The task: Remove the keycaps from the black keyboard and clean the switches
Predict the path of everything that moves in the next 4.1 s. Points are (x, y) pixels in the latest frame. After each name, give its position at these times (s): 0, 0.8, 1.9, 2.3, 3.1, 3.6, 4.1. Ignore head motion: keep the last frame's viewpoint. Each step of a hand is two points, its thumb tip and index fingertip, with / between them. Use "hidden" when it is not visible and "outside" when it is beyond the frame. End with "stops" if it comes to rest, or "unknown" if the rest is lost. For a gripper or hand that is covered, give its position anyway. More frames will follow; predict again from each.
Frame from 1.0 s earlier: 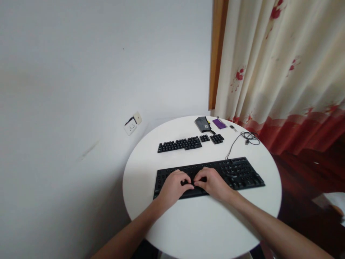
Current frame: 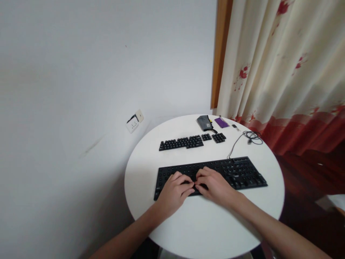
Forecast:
black keycap: hidden (189, 146) (197, 160) (205, 179) (204, 187) hidden hidden
left hand: (194, 190)/(196, 188) (188, 148)/(189, 146) (197, 171)/(200, 172) (201, 180)/(204, 182) (202, 189)/(203, 188) (193, 146)/(194, 144) (194, 147)/(195, 148)
right hand: (197, 186)/(197, 189) (192, 150)/(191, 148) (198, 160)/(196, 160) (207, 179)/(204, 181) (206, 188)/(206, 188) (203, 146)/(200, 146) (201, 146)/(200, 149)

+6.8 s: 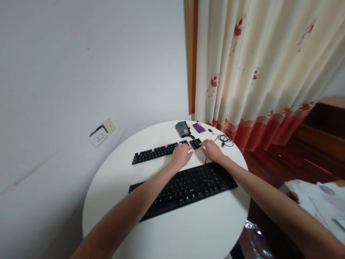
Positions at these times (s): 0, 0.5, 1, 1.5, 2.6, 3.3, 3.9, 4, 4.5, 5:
black keycap: hidden (197, 148) (205, 156) (223, 179) (224, 181) hidden hidden hidden hidden hidden
black keycap: hidden hidden hidden hidden hidden (201, 146) (202, 153) (207, 157) (227, 178) (228, 178)
left hand: (192, 152)/(192, 149) (194, 148)/(194, 149) (201, 153)/(202, 154) (218, 179)/(221, 181) (223, 184)/(223, 186) (204, 184)/(206, 189) (183, 180)/(187, 185) stops
right hand: (202, 148)/(200, 145) (200, 148)/(197, 149) (206, 157)/(205, 157) (224, 180)/(224, 182) (226, 182)/(224, 185) (203, 146)/(200, 145) (203, 153)/(202, 153) (208, 158)/(207, 158) (227, 178)/(227, 181) (229, 180)/(227, 183)

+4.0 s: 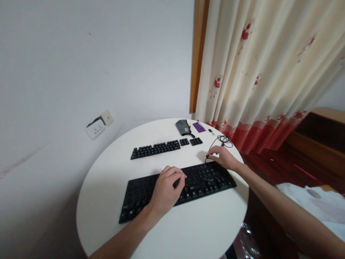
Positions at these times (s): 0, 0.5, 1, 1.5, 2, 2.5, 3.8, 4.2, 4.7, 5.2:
black keycap: (208, 156) (227, 178) (228, 178) hidden hidden hidden hidden hidden hidden hidden
black keycap: hidden hidden hidden hidden hidden hidden (146, 180) (147, 193) (145, 196) hidden
left hand: (184, 176)/(187, 181) (186, 177)/(189, 183) (186, 177)/(189, 183) (136, 180)/(138, 175) (135, 201)/(139, 193) (134, 163)/(135, 158) (134, 191)/(138, 190) (139, 196)/(142, 196) (135, 202)/(144, 195) (137, 191)/(141, 193)
right hand: (209, 157)/(207, 157) (227, 178)/(226, 180) (229, 180)/(226, 183) (227, 184)/(220, 179) (227, 189)/(225, 181) (173, 169)/(171, 166) (146, 181)/(146, 183) (149, 192)/(148, 195) (149, 194)/(147, 198) (144, 198)/(148, 201)

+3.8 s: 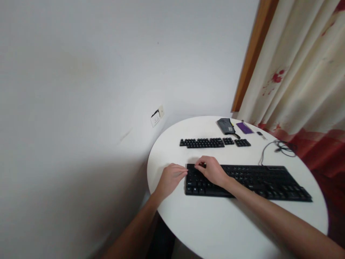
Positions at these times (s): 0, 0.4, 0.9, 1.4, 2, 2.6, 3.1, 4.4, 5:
black keycap: (195, 166) (197, 177) (194, 179) hidden hidden hidden hidden hidden hidden
bunch of black keycaps: hidden hidden hidden hidden (190, 146) (190, 151) (197, 155) (203, 178) hidden
left hand: (187, 172)/(189, 173) (190, 178)/(192, 178) (188, 182)/(194, 178) (190, 173)/(192, 176) (190, 148)/(192, 146) (190, 151)/(192, 148) (199, 157)/(198, 155) (202, 180)/(204, 181) (199, 159)/(200, 162)
right hand: (196, 167)/(196, 169) (198, 177)/(198, 179) (198, 178)/(196, 182) (196, 180)/(198, 184) (204, 173)/(201, 177) (204, 173)/(201, 178) (208, 165)/(205, 163) (207, 179)/(205, 182) (207, 176)/(206, 180)

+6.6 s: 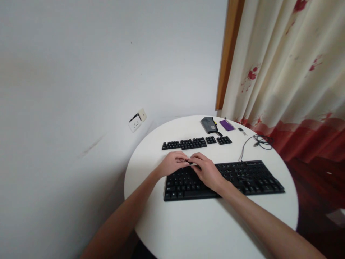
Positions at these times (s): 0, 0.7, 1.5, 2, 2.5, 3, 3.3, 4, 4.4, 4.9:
bunch of black keycaps: (189, 163) (193, 178) (193, 182) (192, 184) hidden hidden hidden hidden hidden hidden
bunch of black keycaps: hidden hidden hidden hidden (183, 147) (185, 149) (186, 149) (185, 150) (185, 150) (194, 163)
left hand: (190, 164)/(191, 163) (191, 183)/(193, 183) (191, 182)/(194, 184) (189, 187)/(192, 189) (185, 148)/(186, 144) (185, 151)/(186, 148) (185, 151)/(186, 150) (184, 153)/(186, 150) (187, 152)/(188, 150) (197, 167)/(197, 165)
right hand: (193, 166)/(186, 163) (198, 177)/(196, 177) (197, 182)/(196, 184) (196, 183)/(198, 186) (192, 172)/(193, 177) (191, 172)/(193, 178) (192, 171)/(192, 176) (194, 169)/(194, 174) (194, 168)/(194, 174) (195, 167)/(195, 167)

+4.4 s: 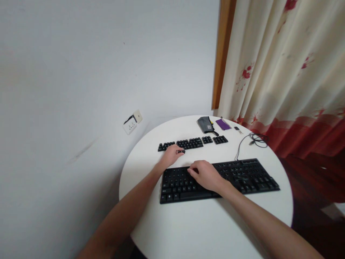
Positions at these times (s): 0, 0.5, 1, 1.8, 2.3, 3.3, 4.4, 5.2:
bunch of black keycaps: (181, 151) (190, 164) (197, 173) (198, 179) (199, 180) hidden hidden hidden
bunch of black keycaps: hidden hidden hidden hidden hidden hidden (187, 149) (199, 159)
left hand: (183, 153)/(184, 151) (193, 168)/(193, 166) (196, 182)/(198, 178) (200, 185)/(200, 183) (199, 184)/(199, 183) (189, 151)/(191, 149) (188, 151)/(190, 150) (199, 162)/(201, 161)
right hand: (190, 169)/(191, 175) (191, 168)/(191, 168) (203, 175)/(201, 175) (203, 180)/(201, 184) (204, 181)/(202, 184) (199, 174)/(203, 174) (200, 162)/(202, 166) (203, 160)/(201, 160)

